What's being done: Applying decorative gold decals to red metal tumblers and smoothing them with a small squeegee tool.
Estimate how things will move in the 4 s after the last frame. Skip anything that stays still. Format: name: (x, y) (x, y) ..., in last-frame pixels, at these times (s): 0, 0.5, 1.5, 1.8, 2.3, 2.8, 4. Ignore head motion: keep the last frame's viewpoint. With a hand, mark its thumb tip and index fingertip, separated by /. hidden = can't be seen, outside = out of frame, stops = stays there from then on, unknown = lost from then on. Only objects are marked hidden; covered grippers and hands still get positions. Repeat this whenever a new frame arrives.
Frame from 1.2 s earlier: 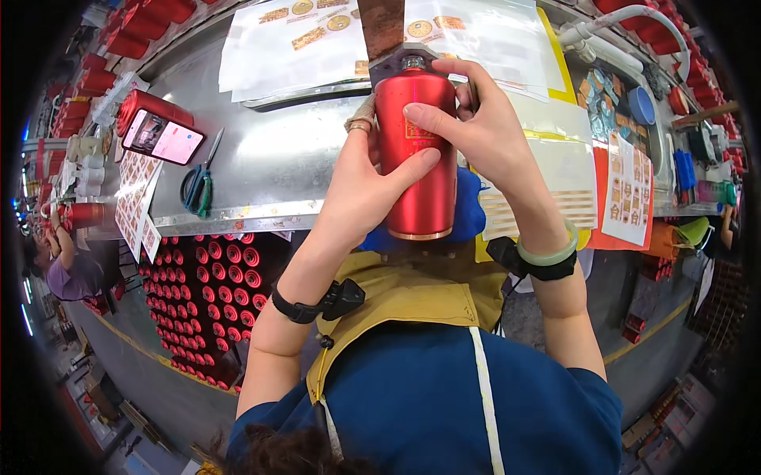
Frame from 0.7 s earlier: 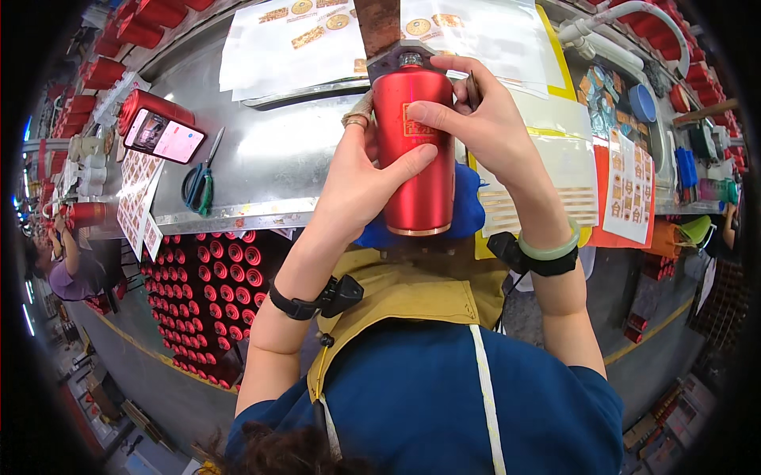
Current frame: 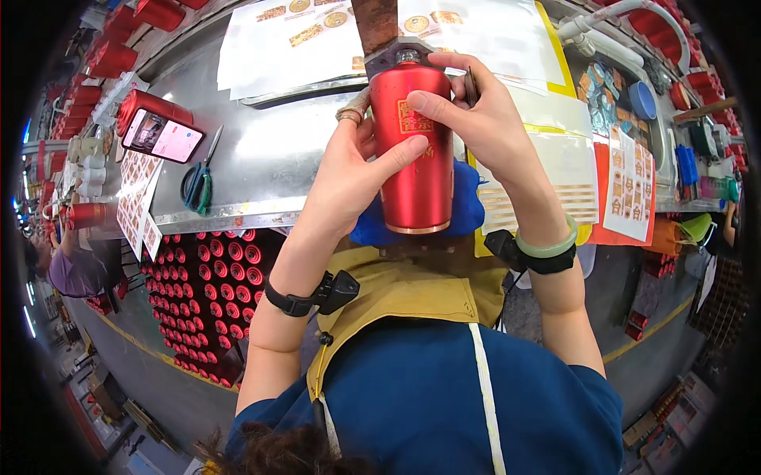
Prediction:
small dark squeegee: (471, 88) (472, 89) (442, 206) (441, 206) (441, 206) (491, 158) (443, 204)
right hand: (409, 102)/(431, 67) (414, 101)/(433, 65) (439, 189)/(439, 165) (439, 191)/(437, 166) (438, 190)/(436, 166) (467, 96)/(457, 92) (442, 186)/(442, 165)

